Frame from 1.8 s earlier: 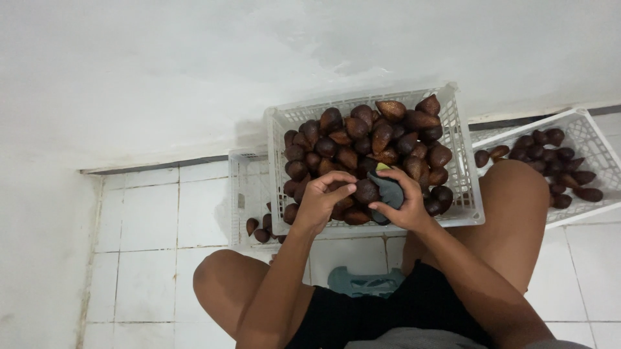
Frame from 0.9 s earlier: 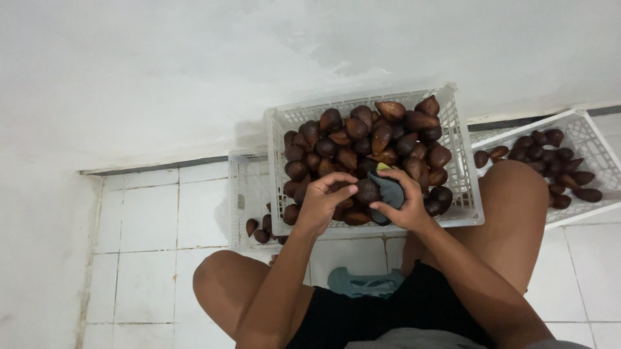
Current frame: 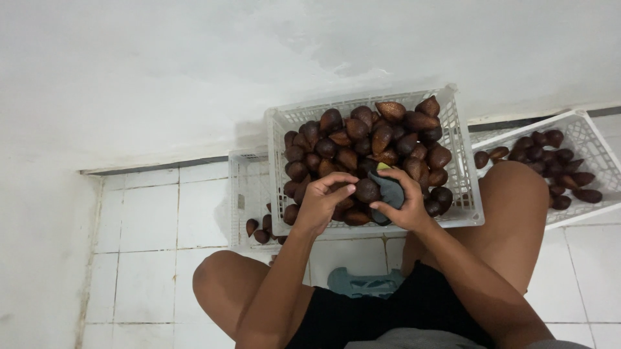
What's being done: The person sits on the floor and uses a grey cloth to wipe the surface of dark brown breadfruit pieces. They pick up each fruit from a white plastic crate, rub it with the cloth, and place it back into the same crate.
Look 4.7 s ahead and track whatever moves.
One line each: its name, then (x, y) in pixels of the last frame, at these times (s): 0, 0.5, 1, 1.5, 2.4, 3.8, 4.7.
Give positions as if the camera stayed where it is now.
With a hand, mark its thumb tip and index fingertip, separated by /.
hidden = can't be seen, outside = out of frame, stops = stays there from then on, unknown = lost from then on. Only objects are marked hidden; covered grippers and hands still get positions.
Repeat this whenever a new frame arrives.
grey cloth with yellow and black edge: (389, 192) (390, 192) (389, 190) (386, 187) (386, 199) (338, 220) (287, 234)
dark brown fruit: (367, 190) (367, 190) (365, 184) (352, 182) (369, 197) (322, 208) (279, 234)
left hand: (356, 189)/(356, 180) (355, 188)/(357, 179) (361, 192)/(356, 173) (359, 188)/(353, 166) (369, 205)/(370, 184) (289, 202)/(290, 200) (94, 244)/(98, 240)
right hand: (370, 202)/(379, 172) (371, 201)/(381, 172) (371, 195)/(379, 169) (399, 170)/(387, 157) (386, 170)/(382, 184) (326, 219)/(325, 185) (270, 227)/(290, 214)

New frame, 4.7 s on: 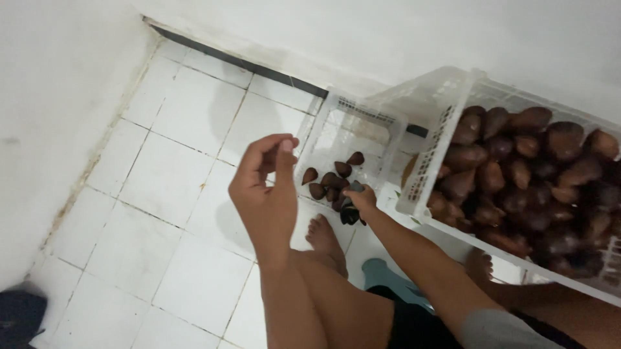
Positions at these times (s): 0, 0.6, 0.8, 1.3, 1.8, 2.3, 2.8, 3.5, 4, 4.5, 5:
grey cloth with yellow and black edge: (351, 206) (354, 193) (351, 193) (359, 205) (493, 206) (581, 217) outside outside outside outside outside
left hand: (289, 144)/(292, 140) (300, 136)/(305, 132) (311, 135)/(314, 132) (394, 157)/(372, 133) (519, 193)/(509, 170) (595, 207)/(579, 166) outside (616, 219)/(620, 224) outside outside/(606, 174) outside/(607, 171)
right hand: (341, 191)/(360, 186) (349, 180)/(365, 182) (349, 179)/(364, 178) (361, 195)/(365, 156) (463, 202)/(480, 171) (589, 223)/(600, 203) outside outside outside outside outside

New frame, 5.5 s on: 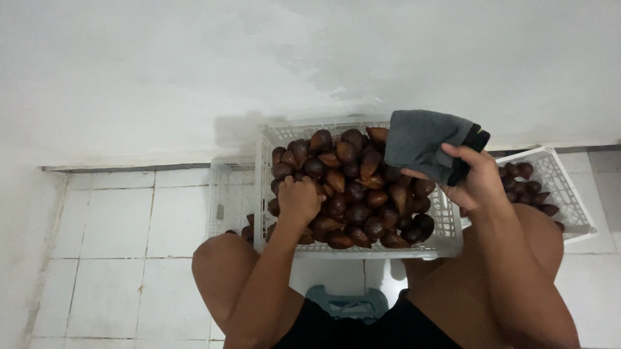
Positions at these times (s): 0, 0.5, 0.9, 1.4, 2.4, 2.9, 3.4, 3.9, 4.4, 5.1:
grey cloth with yellow and black edge: (431, 145) (422, 150) (365, 176) (393, 165) (395, 160) (372, 172) (391, 167) (378, 163) (393, 163) (370, 175)
reddish-brown pointed fruit: (312, 187) (322, 181) (339, 169) (359, 179) (357, 189) (355, 192) (345, 182) (369, 192) (348, 174) (347, 180)
left hand: (320, 196)/(306, 189) (331, 193)/(314, 172) (349, 185)/(335, 161) (354, 191)/(351, 162) (363, 205)/(346, 163) (361, 199)/(350, 172) (355, 195)/(326, 152) (370, 200)/(365, 179) (351, 183)/(340, 155) (352, 184)/(347, 171)
right hand: (441, 141)/(433, 127) (424, 154)/(433, 145) (358, 205)/(364, 152) (411, 142)/(388, 147) (381, 179)/(394, 141) (358, 171)/(366, 171) (374, 198)/(397, 152) (360, 167)/(377, 168) (395, 158)/(398, 157) (355, 207)/(367, 160)

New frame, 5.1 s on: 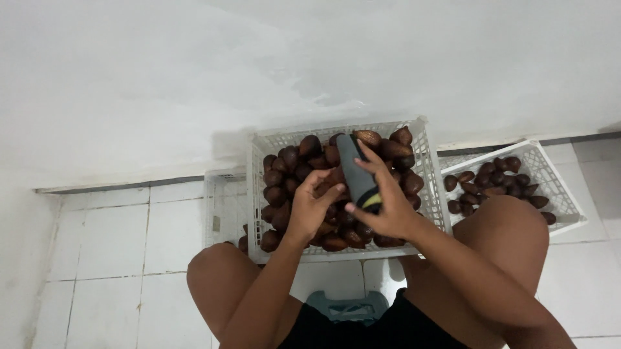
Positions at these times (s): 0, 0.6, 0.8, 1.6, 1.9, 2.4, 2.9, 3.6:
grey cloth with yellow and black edge: (357, 173) (377, 181) (378, 177) (379, 178) (367, 173) (390, 164) (383, 170) (379, 170)
reddish-brown pointed fruit: (336, 180) (358, 184) (356, 178) (359, 181) (345, 185) (340, 174) (342, 176) (350, 183)
left hand: (342, 184)/(336, 172) (365, 204)/(357, 168) (347, 189)/(331, 165) (361, 201)/(346, 161) (361, 193)/(347, 174) (333, 181)/(338, 169) (338, 191)/(336, 161) (348, 198)/(346, 165)
right hand: (345, 205)/(353, 158) (378, 153)/(359, 164) (375, 151)/(361, 158) (376, 154)/(366, 164) (359, 182)/(362, 154) (416, 145)/(390, 142) (384, 173)/(377, 152) (369, 186)/(373, 155)

